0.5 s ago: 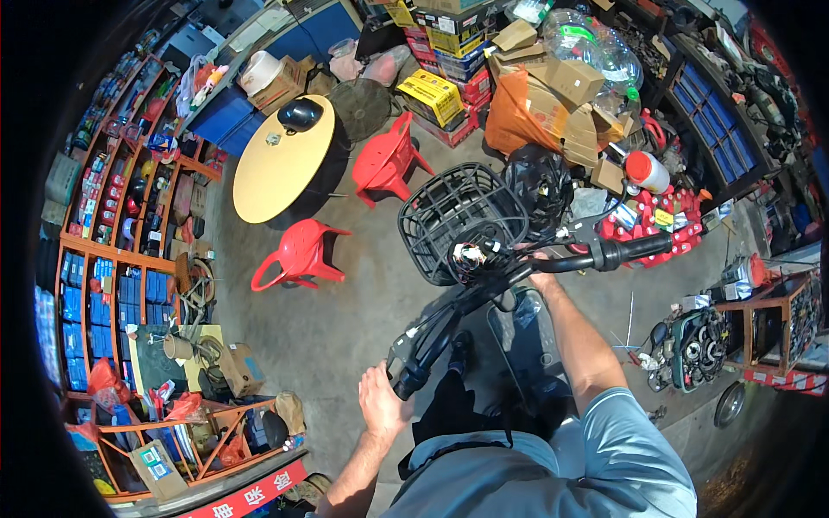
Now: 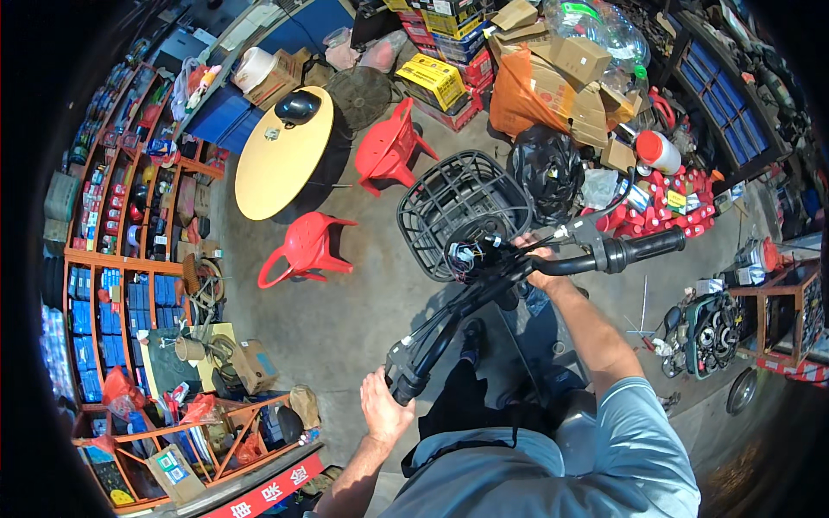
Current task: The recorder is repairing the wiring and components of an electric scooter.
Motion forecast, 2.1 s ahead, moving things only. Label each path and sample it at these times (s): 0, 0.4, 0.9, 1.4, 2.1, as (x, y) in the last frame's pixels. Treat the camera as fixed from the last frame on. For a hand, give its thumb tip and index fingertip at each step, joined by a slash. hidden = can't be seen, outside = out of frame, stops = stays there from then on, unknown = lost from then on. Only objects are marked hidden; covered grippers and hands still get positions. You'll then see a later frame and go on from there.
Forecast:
right hand: (518, 256)/(515, 245) (511, 262)/(507, 248) (513, 264)/(510, 253) (551, 275)/(554, 269) (485, 289)/(470, 293)

